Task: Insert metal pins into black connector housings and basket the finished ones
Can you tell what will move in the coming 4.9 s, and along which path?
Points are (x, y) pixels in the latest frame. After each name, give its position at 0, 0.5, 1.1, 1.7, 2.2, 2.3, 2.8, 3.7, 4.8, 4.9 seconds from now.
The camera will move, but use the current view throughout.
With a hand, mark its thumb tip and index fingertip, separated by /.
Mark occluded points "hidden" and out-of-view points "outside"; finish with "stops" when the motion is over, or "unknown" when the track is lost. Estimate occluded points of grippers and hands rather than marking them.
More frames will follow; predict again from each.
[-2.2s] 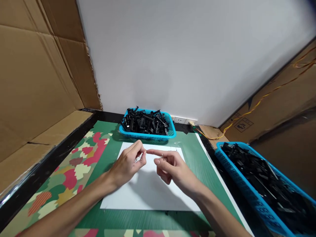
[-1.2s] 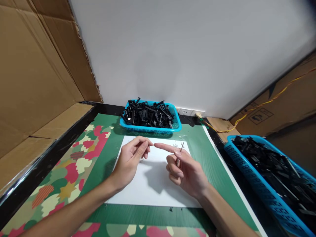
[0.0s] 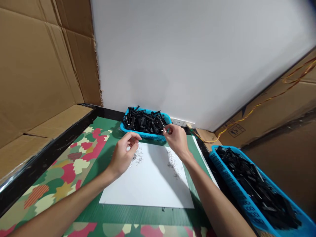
thin metal pick tool: (164, 128) (174, 174) (169, 164) (167, 164) (168, 164) (167, 163) (168, 160) (168, 171) (172, 176) (171, 176)
long black connector housing: (166, 129) (160, 162) (153, 151) (153, 155) (158, 156) (160, 158) (157, 154) (156, 153) (160, 154) (159, 153)
left hand: (140, 142)/(141, 140) (155, 161)/(158, 162) (151, 156)/(152, 150) (153, 160)/(151, 157) (161, 165)/(162, 165) (161, 166)/(162, 168) (159, 161)/(159, 166) (158, 158)/(158, 162) (158, 162)/(158, 166) (157, 161)/(158, 166)
right hand: (165, 130)/(165, 131) (171, 164)/(166, 163) (171, 162)/(170, 162) (169, 163)/(170, 165) (164, 164)/(164, 166) (162, 166)/(163, 167) (163, 161)/(161, 163) (164, 162)/(161, 159) (164, 164)/(159, 165) (163, 164)/(159, 164)

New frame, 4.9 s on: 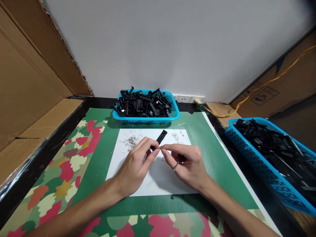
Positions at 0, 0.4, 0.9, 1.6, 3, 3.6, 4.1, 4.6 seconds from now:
thin metal pick tool: (176, 165) (177, 163) (178, 172) (175, 179) (175, 175) (180, 172) (176, 179) (180, 175)
long black connector housing: (159, 140) (159, 140) (163, 145) (160, 148) (159, 146) (165, 146) (166, 149) (168, 150)
left hand: (157, 150)/(159, 154) (156, 151)/(161, 153) (160, 156)/(159, 134) (158, 159)/(160, 145) (159, 156)/(160, 145) (163, 153)/(167, 149) (162, 153)/(168, 151) (160, 153)/(168, 149)
right hand: (165, 152)/(160, 152) (163, 153)/(162, 154) (169, 156)/(167, 158) (170, 161)/(164, 165) (171, 155)/(161, 154) (171, 154)/(164, 154) (173, 157)/(163, 157) (175, 154)/(166, 152)

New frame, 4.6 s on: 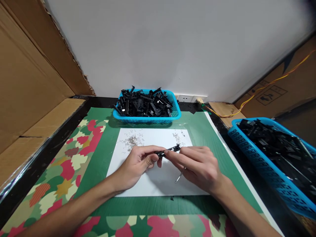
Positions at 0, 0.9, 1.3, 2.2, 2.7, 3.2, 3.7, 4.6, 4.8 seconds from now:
thin metal pick tool: (180, 176) hidden hidden (168, 140) (164, 143) (165, 145) (173, 135) (170, 152) (169, 151)
long black connector housing: (168, 151) (159, 150) (157, 153) (156, 153) (157, 154) (156, 152) (156, 142) (154, 139) (160, 145)
left hand: (160, 153)/(168, 149) (156, 154)/(157, 150) (156, 154)/(156, 155) (156, 155)/(157, 159) (156, 156)/(156, 161) (154, 154)/(158, 158) (154, 147)/(153, 144) (152, 142)/(159, 138) (157, 149)/(164, 145)
right hand: (175, 154)/(166, 152) (176, 145)/(166, 144) (165, 145)/(165, 148) (161, 146)/(161, 150) (160, 147)/(161, 155) (161, 148)/(161, 157) (173, 140)/(170, 145) (168, 149)/(169, 153) (167, 145)/(169, 150)

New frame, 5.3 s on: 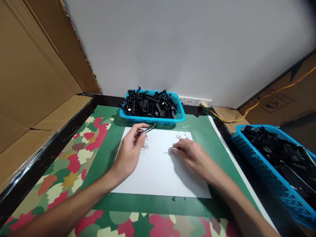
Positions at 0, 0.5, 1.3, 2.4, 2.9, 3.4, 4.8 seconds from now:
thin metal pick tool: (169, 152) (151, 147) (153, 149) (166, 141) (170, 147) (172, 148) (172, 149)
long black connector housing: (147, 130) (134, 124) (141, 126) (157, 140) (153, 141) (150, 137) (160, 153)
left hand: (146, 133)/(148, 127) (137, 126)/(136, 118) (142, 129)/(143, 123) (158, 141)/(163, 145) (160, 143)/(164, 146) (157, 141)/(158, 145) (165, 160)/(162, 156)
right hand: (175, 148)/(172, 153) (152, 148)/(148, 150) (155, 151)/(153, 151) (161, 143)/(158, 142) (164, 143)/(163, 133) (163, 142)/(161, 145) (170, 146)/(166, 151)

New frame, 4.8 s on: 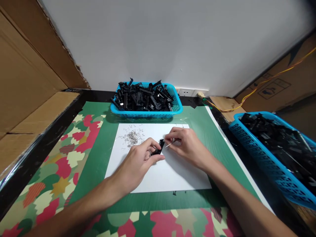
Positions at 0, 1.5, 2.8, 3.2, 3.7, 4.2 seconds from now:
thin metal pick tool: (170, 144) (173, 130) (170, 128) (169, 129) hidden hidden
long black connector housing: (159, 148) (157, 148) (157, 146) (157, 146) (159, 139) (233, 127)
left hand: (164, 155)/(160, 151) (163, 156)/(161, 141) (160, 151)/(161, 141) (158, 152)/(161, 141) (159, 142)/(162, 133) (151, 139)/(155, 131)
right hand: (168, 140)/(164, 146) (172, 127)/(170, 131) (165, 130)/(161, 137) (165, 131)/(161, 137) (171, 131)/(163, 129) (236, 131)/(230, 130)

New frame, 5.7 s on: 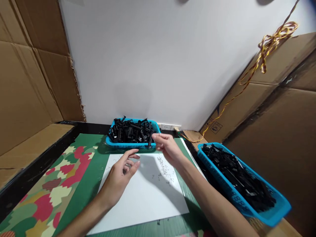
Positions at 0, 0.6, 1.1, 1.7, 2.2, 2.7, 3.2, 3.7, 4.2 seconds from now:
thin metal pick tool: (159, 135) (153, 172) (155, 165) (154, 169) (153, 166) (154, 176) (157, 175) (161, 175) (164, 184)
long black connector housing: (151, 138) (139, 158) (141, 159) (140, 160) (138, 157) (143, 161) (149, 165) (144, 160) (147, 166)
left hand: (139, 160)/(138, 151) (136, 157)/(138, 155) (146, 167)/(148, 172) (147, 166)/(147, 170) (144, 166)/(147, 170) (150, 173)/(148, 177) (150, 175)/(151, 186) (147, 170)/(147, 180) (144, 180)/(146, 165)
right hand: (153, 135)/(153, 140) (155, 173)/(155, 173) (153, 167)/(153, 169) (149, 168)/(148, 163) (151, 166)/(149, 169) (152, 172)/(147, 173) (150, 177)/(149, 174) (149, 171)/(148, 175) (155, 171)/(151, 172)

